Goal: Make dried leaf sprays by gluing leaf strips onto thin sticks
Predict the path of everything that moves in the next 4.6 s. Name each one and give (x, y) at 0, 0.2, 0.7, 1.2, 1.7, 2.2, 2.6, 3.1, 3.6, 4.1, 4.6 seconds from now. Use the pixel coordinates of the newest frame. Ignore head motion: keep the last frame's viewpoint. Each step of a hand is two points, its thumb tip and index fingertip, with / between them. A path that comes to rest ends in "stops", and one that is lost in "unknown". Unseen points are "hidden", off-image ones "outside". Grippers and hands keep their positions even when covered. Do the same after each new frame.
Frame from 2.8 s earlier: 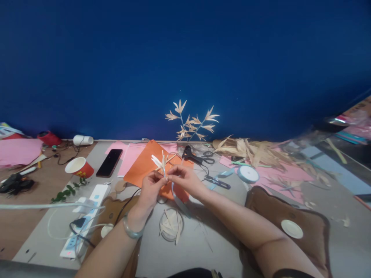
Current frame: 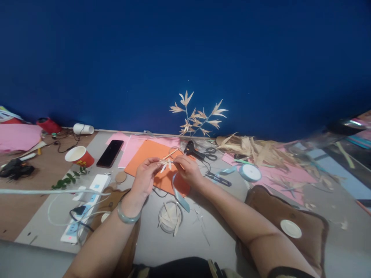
small dried leaf spray: (166, 164) (167, 165) (168, 169) (167, 172) (165, 172) (164, 172) (163, 173) (167, 166) (168, 168) (167, 161) (168, 160)
left hand: (162, 163)/(159, 159) (162, 164)/(161, 159) (162, 162)/(163, 164) (165, 167)/(164, 161) (165, 166)/(164, 166) (163, 163)/(160, 165) (162, 162)/(157, 165) (163, 163)/(162, 161) (163, 163)/(159, 161) (158, 158)/(155, 156) (166, 163)/(166, 166)

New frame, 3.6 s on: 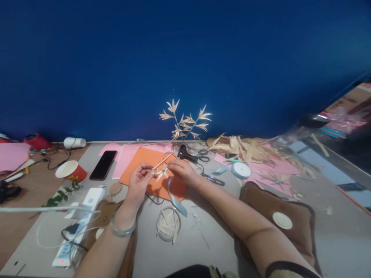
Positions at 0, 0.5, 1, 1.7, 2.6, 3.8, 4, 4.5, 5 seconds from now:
small dried leaf spray: (161, 174) (159, 167) (160, 165) (160, 173) (156, 178) (168, 152) (169, 147) (169, 151) (167, 159)
left hand: (155, 169)/(152, 167) (150, 165)/(147, 163) (158, 168)/(159, 171) (157, 171)/(157, 167) unknown
right hand: (171, 169)/(166, 168) (170, 167)/(166, 167) (170, 166)/(167, 166) (169, 170)/(164, 170) (168, 173)/(164, 173) (167, 162)/(169, 161) (167, 158)/(169, 159) (166, 165)/(168, 165) (164, 174)/(166, 174)

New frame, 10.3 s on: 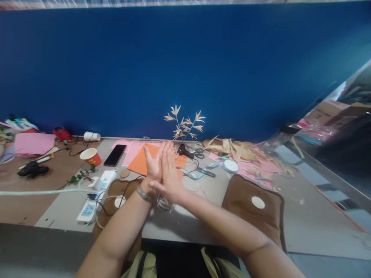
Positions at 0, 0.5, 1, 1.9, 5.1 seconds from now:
right hand: (151, 176)/(164, 148) (145, 183)/(158, 151) (151, 178)/(160, 149) (162, 180)/(158, 154) (210, 198)/(197, 188)

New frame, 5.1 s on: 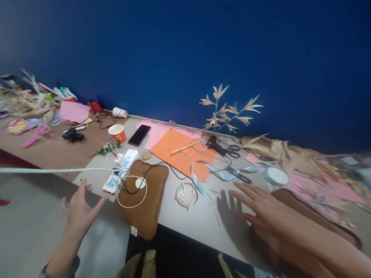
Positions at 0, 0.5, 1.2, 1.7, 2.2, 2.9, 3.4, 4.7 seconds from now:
light blue ribbon: (195, 178) (195, 178) (200, 181) (210, 158) (219, 169) stops
left hand: (104, 192)/(86, 177) (156, 220)/(162, 225) (187, 210)/(186, 181) (191, 203)/(190, 179) (198, 191)/(195, 183) (198, 176)/(195, 175) (198, 174)/(197, 173) (199, 172)/(198, 173)
right hand: (243, 209)/(227, 192) (219, 218)/(207, 205) (204, 182)/(197, 177) (215, 164)/(209, 157) (234, 195)/(234, 194) (217, 195)/(219, 193) (219, 209)/(223, 206) (218, 187)/(218, 191)

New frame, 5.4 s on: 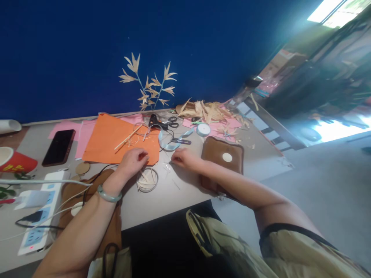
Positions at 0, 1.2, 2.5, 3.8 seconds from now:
right hand: (175, 160)/(173, 162) (200, 151)/(202, 150) (171, 179)/(174, 162) (170, 165)/(171, 164)

